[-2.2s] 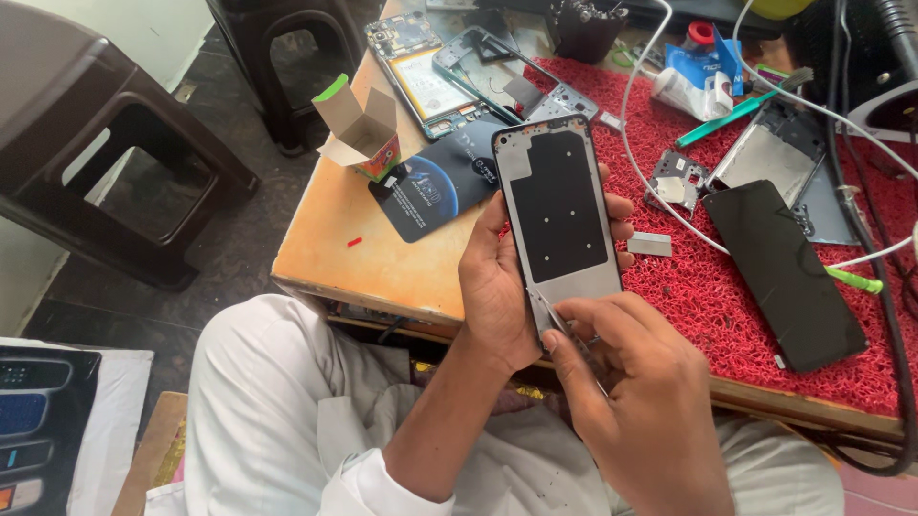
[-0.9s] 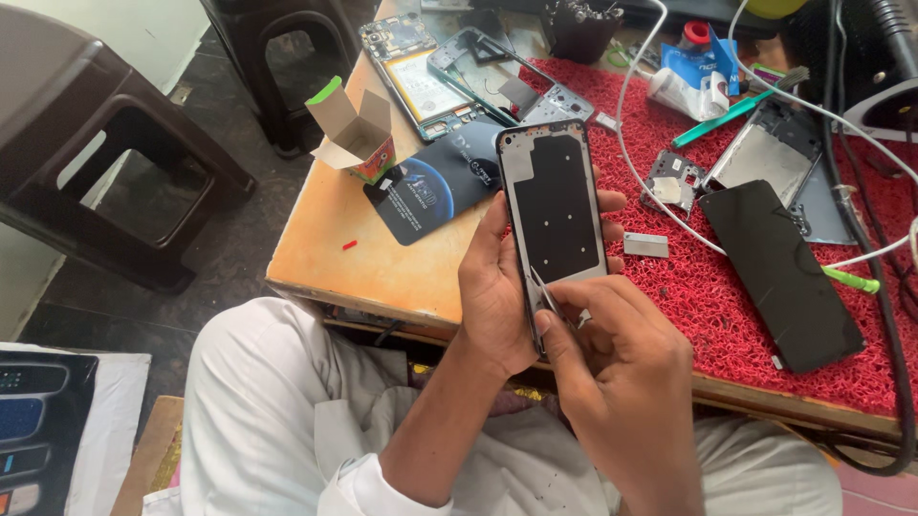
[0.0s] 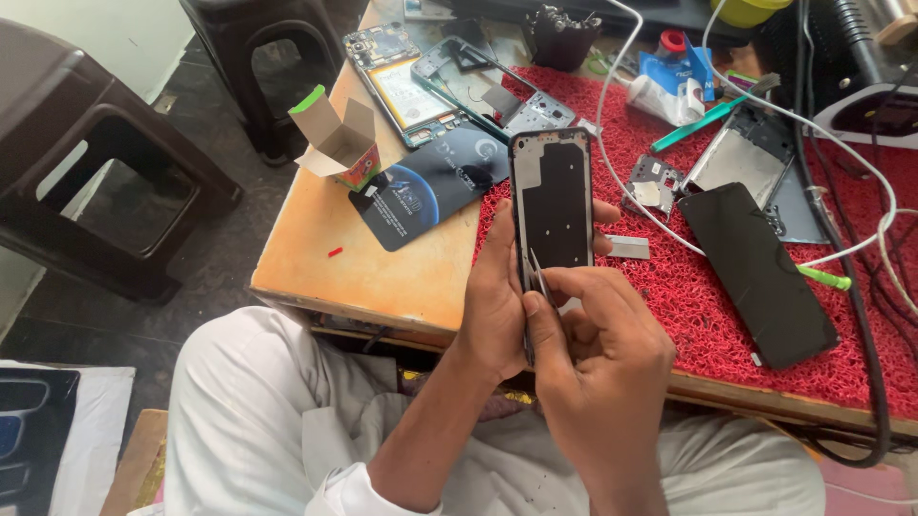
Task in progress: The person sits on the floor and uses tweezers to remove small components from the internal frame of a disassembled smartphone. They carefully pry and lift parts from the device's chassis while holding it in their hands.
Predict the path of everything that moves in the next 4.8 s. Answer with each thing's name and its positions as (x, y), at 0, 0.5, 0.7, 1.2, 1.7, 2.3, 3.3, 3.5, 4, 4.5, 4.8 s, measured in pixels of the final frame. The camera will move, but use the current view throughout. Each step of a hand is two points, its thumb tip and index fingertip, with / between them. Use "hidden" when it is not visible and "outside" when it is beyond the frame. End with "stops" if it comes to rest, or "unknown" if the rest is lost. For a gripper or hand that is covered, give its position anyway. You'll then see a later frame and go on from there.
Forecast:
black and silver phone chassis: (552, 236) (565, 229) (569, 228) (573, 233) (579, 230) (578, 226) (517, 237) (519, 234) (518, 225) (523, 224) (535, 223)
metal tweezers: (546, 294) (553, 263) (558, 259) (561, 238) (567, 208) (572, 191) (631, 336) (626, 324) (621, 311) (619, 310) (615, 302)
left hand: (495, 203)/(589, 197) (505, 205)/(604, 213) (510, 208)/(611, 219) (521, 222)/(592, 240) (524, 228)/(606, 245) (520, 229)/(597, 227) (465, 221)/(535, 189) (469, 225)/(528, 189) (470, 220)/(527, 187) (476, 208)/(534, 184) (489, 191)/(552, 190)
right hand: (537, 296)/(545, 279) (542, 272)/(553, 259) (547, 264)/(559, 250) (553, 242)/(564, 233) (554, 210)/(562, 204) (561, 198)/(562, 196) (618, 339)/(616, 331) (612, 324)/(611, 322) (609, 312)/(605, 316) (604, 309)/(604, 316) (603, 303)/(606, 305)

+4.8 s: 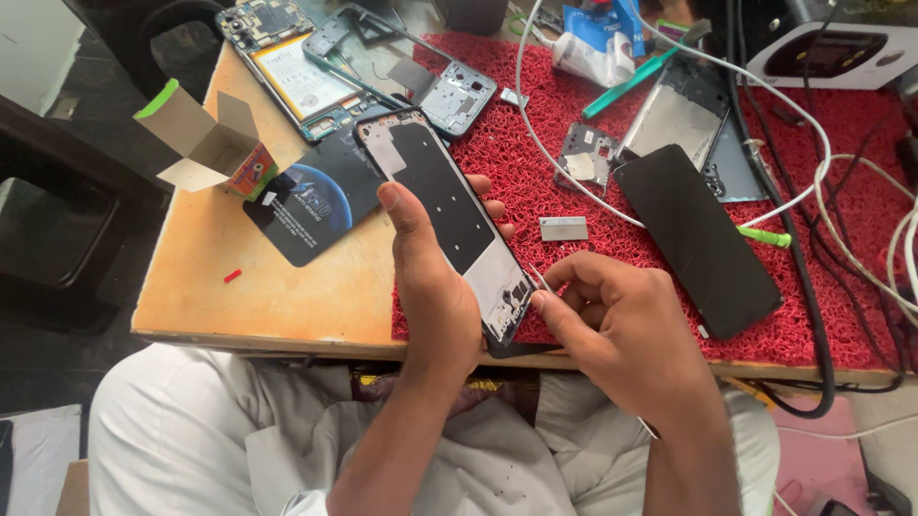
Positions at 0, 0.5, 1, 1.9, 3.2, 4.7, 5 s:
metal tweezers: (554, 297) (563, 302) (566, 319) (562, 319) (550, 296) (542, 288) (541, 272)
left hand: (382, 196)/(468, 180) (385, 185)/(471, 176) (387, 186)/(468, 182) (398, 185)/(482, 192) (362, 182)/(460, 172) (360, 181)/(472, 175) (363, 185)/(488, 185)
right hand: (541, 300)/(546, 300) (550, 307)/(555, 303) (553, 320)/(561, 313) (549, 322)/(559, 319) (538, 300)/(542, 307) (529, 292)/(546, 305) (531, 278)/(544, 292)

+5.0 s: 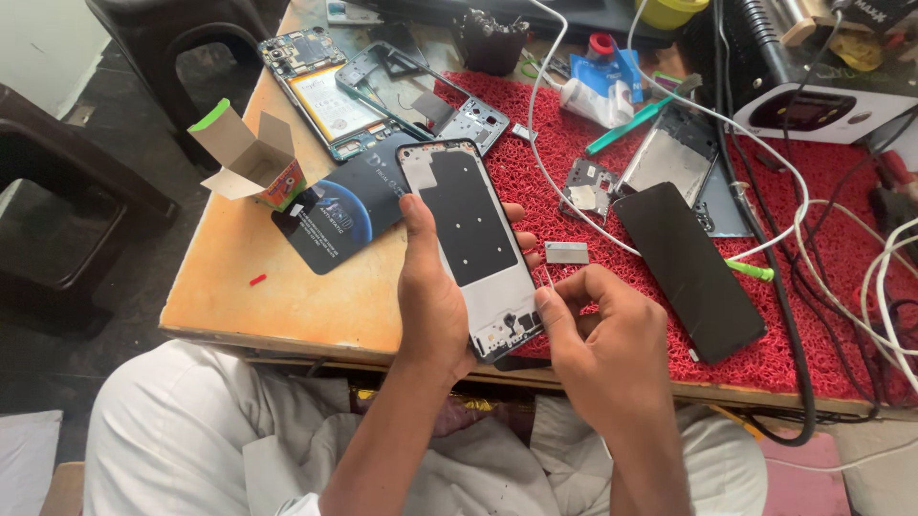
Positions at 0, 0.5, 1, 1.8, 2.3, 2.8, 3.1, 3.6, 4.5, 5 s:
black and silver phone chassis: (472, 247) (472, 246) (474, 247) (479, 251) (480, 251) (481, 254) (484, 252) (504, 290) (492, 254) (491, 255)
metal tweezers: (552, 288) (547, 283) (546, 284) (546, 277) (546, 275) (543, 272) (538, 270) (533, 290) (541, 275) (548, 275)
left hand: (400, 199)/(508, 207) (404, 200)/(504, 200) (411, 202)/(495, 200) (418, 203)/(503, 203) (416, 201)/(502, 206) (420, 204)/(503, 205) (421, 209)/(508, 220) (456, 223)/(519, 240) (434, 209)/(519, 226) (433, 208)/(522, 227)
right hand: (543, 293)/(555, 306) (538, 289)/(547, 302) (537, 291)/(547, 303) (536, 282)/(547, 298) (539, 282)/(547, 299) (537, 271)/(544, 285) (534, 274)/(546, 289) (519, 283)/(533, 305) (530, 276)/(540, 291) (536, 276)/(546, 287)

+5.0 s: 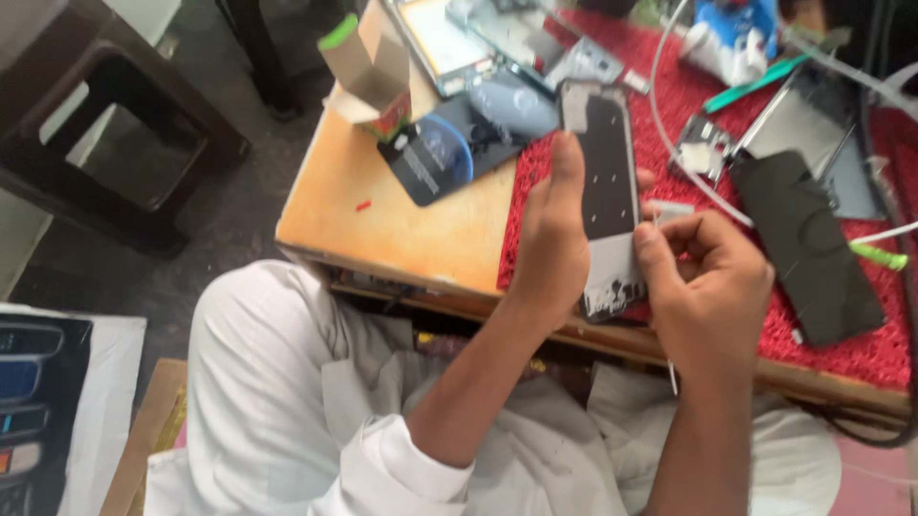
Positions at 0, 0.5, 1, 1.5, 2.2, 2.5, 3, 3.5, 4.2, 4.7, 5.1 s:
metal tweezers: (658, 226) (670, 264) (709, 241) (774, 261) (730, 265) (721, 263) (719, 259) (714, 258) (693, 245) (698, 239) (685, 238)
left hand: (556, 137)/(640, 172) (537, 140)/(622, 150) (535, 129)/(624, 139) (527, 117)/(639, 137) (532, 118)/(641, 140) (537, 118)/(638, 140) (538, 119)/(647, 146) (539, 120)/(642, 145) (545, 131)/(614, 134) (545, 140)/(605, 136) (539, 135)/(598, 132)
right hand: (646, 227)/(653, 240) (649, 262)/(650, 234) (708, 251)/(717, 198) (750, 236)/(739, 204) (698, 229)/(709, 216) (688, 230)/(700, 214) (686, 221)/(699, 207) (680, 220)/(696, 204) (659, 210)/(683, 190) (658, 203)/(679, 184) (653, 204)/(672, 184)

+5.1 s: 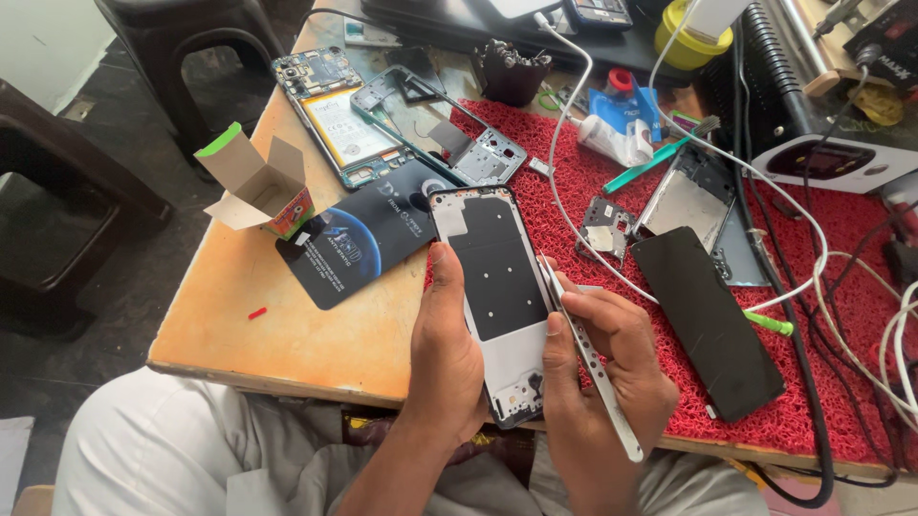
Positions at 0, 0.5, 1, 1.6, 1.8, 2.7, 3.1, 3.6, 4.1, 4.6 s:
metal tweezers: (588, 355) (581, 350) (594, 342) (613, 358) (611, 358) (600, 358) (586, 353) (594, 352) (609, 345) (606, 350)
left hand: (436, 252)/(499, 241) (434, 254)/(495, 237) (440, 260)/(506, 240) (439, 260)/(506, 251) (438, 261)/(501, 247) (446, 267)/(509, 257) (435, 261)/(496, 242) (440, 261)/(506, 247) (443, 262)/(518, 259) (435, 262)/(501, 248)
right hand: (555, 319)/(571, 298) (550, 315)/(561, 271) (555, 313)/(567, 265) (575, 325)/(581, 284) (572, 327)/(580, 286) (560, 325)/(572, 285) (553, 321)/(567, 279) (559, 318)/(573, 275) (575, 312)/(583, 269) (568, 318)/(576, 275)

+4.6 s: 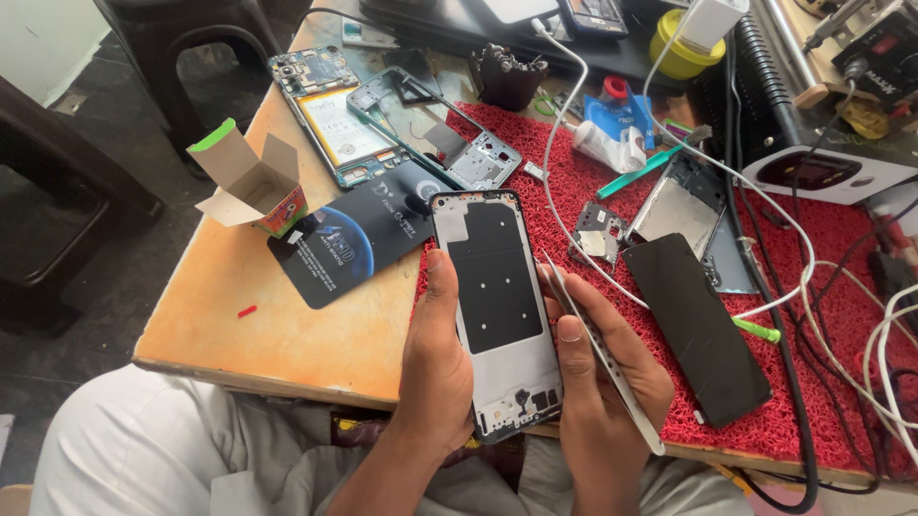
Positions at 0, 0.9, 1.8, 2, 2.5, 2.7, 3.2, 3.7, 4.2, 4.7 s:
black and silver phone chassis: (496, 308) (503, 313) (524, 322) (524, 323) (516, 322) (511, 319) (514, 324) (521, 325) (518, 328) (515, 329)
metal tweezers: (601, 353) (602, 345) (623, 320) (625, 320) (626, 323) (624, 327) (619, 330) (616, 330) (626, 327) (645, 335)
left hand: (431, 263)/(497, 250) (440, 264)/(507, 253) (475, 264)/(552, 275) (470, 259)/(559, 276) (461, 255)/(555, 269) (456, 255)/(551, 260) (468, 268)/(533, 268) (474, 271)/(543, 281) (472, 272)/(542, 288) (463, 263)/(560, 274)
right hand: (564, 320)/(571, 278) (564, 314)/(574, 273) (588, 286)/(597, 248) (591, 289)/(601, 251) (597, 293)/(602, 257) (596, 297)/(600, 262) (587, 298)/(598, 264) (581, 296)/(594, 263) (594, 301)/(602, 265) (620, 305)/(623, 271)

